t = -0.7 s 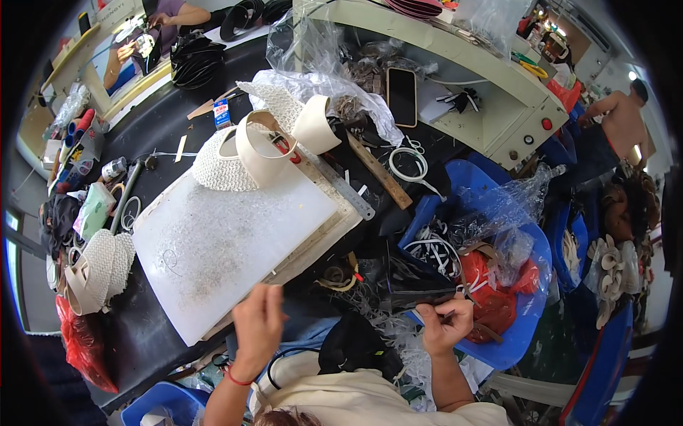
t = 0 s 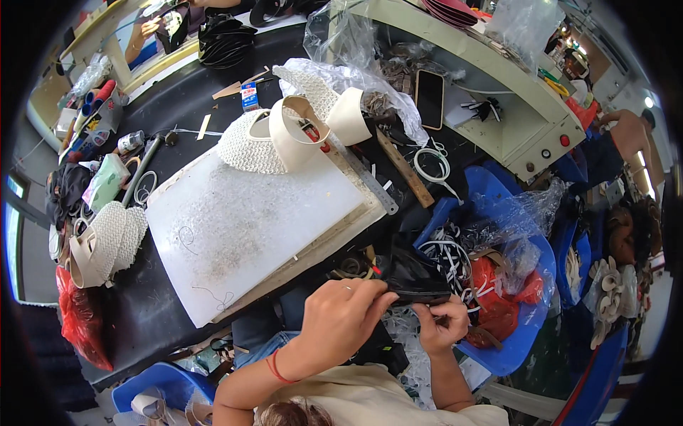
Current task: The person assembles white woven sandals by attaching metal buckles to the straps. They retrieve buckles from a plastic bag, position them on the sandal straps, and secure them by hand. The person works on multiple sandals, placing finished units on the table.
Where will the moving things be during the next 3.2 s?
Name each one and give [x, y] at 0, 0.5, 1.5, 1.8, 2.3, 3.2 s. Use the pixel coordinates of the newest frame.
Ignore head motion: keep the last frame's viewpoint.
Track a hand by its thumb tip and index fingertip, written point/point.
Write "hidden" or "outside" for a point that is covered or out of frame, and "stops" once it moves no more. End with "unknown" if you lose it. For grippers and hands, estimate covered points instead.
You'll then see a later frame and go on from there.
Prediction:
clear plastic bag with black contents: [412, 277] [401, 288] [421, 288] [422, 288] [416, 286] [412, 288]
left hand: [386, 302]/[378, 294] [345, 307]/[347, 284] [411, 309]/[414, 299] [425, 316]/[436, 296] [427, 319]/[437, 298] [415, 310]/[419, 299]
right hand: [407, 307]/[433, 308] [398, 308]/[422, 306] [463, 300]/[460, 289] [450, 314]/[453, 306] [440, 311]/[446, 309] [444, 311]/[449, 303]

